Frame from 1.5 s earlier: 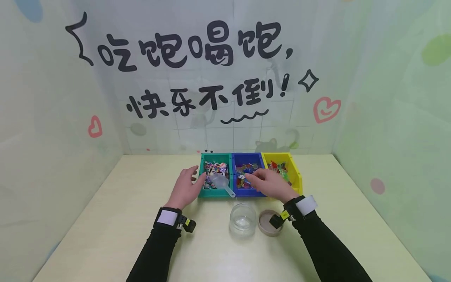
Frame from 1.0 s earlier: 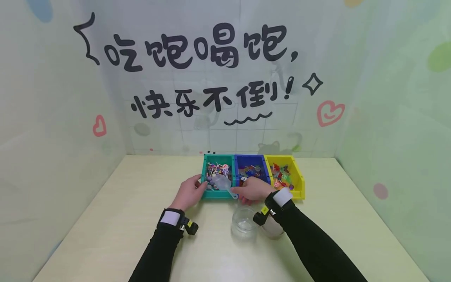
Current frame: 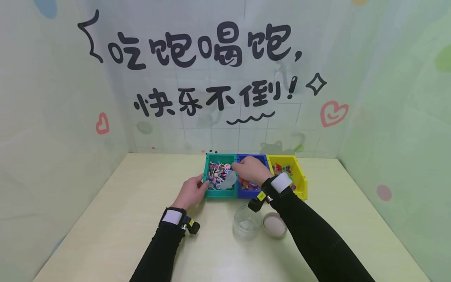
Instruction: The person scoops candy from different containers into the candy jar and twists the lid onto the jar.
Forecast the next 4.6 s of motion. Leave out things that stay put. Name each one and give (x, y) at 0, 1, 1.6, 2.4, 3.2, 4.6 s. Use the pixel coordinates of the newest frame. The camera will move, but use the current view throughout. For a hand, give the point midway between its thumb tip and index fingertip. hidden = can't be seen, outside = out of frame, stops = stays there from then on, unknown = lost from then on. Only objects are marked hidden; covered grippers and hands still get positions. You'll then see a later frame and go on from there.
translucent plastic scoop: (230, 179) (224, 177) (224, 175) (222, 175) (235, 168) (274, 168)
scoopful of striped swirl lollipops: hidden hidden hidden (220, 171) (230, 166) (264, 165)
left hand: (206, 176) (206, 177) (206, 177) (206, 178) (207, 178) (218, 178)
right hand: (233, 172) (228, 185) (221, 181) (219, 181) (239, 177) (291, 174)

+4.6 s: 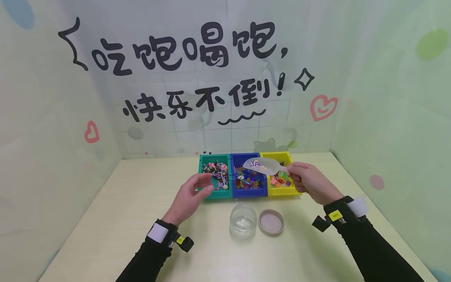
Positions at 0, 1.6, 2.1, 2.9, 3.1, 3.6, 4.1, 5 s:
translucent plastic scoop: (265, 166) (271, 198) (270, 198) (263, 190) (263, 180) (271, 161) (273, 158) (262, 175)
scoopful of striped swirl lollipops: (256, 164) (262, 204) (242, 226) stops
left hand: (210, 179) (240, 215) (240, 216) (236, 205) (230, 195) (210, 170) (198, 168) (197, 172)
right hand: (283, 172) (285, 189) (284, 189) (283, 191) (282, 185) (285, 171) (286, 167) (268, 172)

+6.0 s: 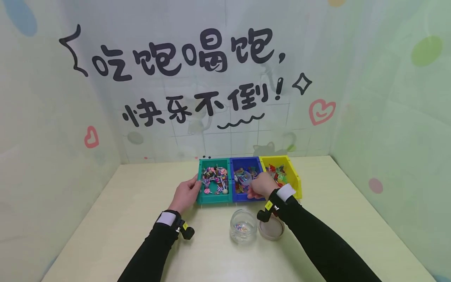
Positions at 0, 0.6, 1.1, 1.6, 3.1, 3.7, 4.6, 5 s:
translucent plastic scoop: (246, 179) (254, 173) (259, 169) (261, 170) (274, 163) (272, 178) (271, 208) (270, 206)
scoopful of blue and orange lollipops: (245, 179) (252, 173) (257, 169) (259, 170) (270, 164) (267, 179) (243, 230) (243, 230)
left hand: (197, 176) (197, 176) (197, 176) (195, 174) (236, 215) (239, 219) stops
right hand: (246, 185) (257, 183) (266, 181) (269, 180) (287, 173) (293, 185) (286, 202) (287, 203)

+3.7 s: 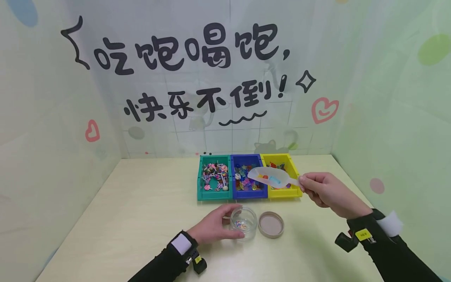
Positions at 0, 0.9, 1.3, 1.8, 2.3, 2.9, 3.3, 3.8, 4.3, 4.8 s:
translucent plastic scoop: (273, 177) (271, 206) (270, 205) (263, 193) (275, 169) (290, 163) (297, 165) (294, 176) (287, 183) (277, 175)
scoopful of blue and orange lollipops: (268, 178) (242, 228) stops
left hand: (239, 217) (239, 217) (239, 217) (233, 201) (213, 172) (196, 172) stops
right hand: (294, 185) (287, 201) (287, 202) (286, 198) (293, 181) (303, 174) (307, 174) (302, 178) (292, 184) (277, 183)

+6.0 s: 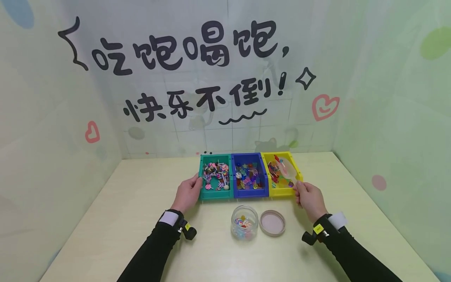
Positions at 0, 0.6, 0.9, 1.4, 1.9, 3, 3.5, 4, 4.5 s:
translucent plastic scoop: (288, 170) (290, 170) (294, 166) (299, 165) (299, 167) (279, 195) (274, 203) stops
scoopful of red and pink lollipops: (283, 165) (285, 166) (287, 161) (291, 160) (290, 163) (269, 197) (268, 208) (260, 210) (258, 211)
left hand: (199, 173) (196, 174) (203, 179) (225, 196) (240, 216) stops
right hand: (290, 183) (294, 182) (299, 178) (307, 176) (310, 178) (298, 193) (289, 192) stops

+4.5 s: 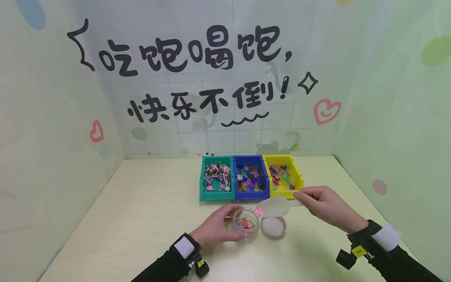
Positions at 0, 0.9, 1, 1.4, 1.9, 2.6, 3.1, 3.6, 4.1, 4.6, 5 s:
translucent plastic scoop: (275, 206) (277, 190) (278, 184) (288, 165) (292, 166) (288, 182) stops
scoopful of red and pink lollipops: (259, 213) (247, 224) stops
right hand: (288, 195) (297, 192) (298, 189) (302, 179) (298, 180) (293, 193) (303, 192) (297, 184) (269, 211) (267, 221) (270, 213)

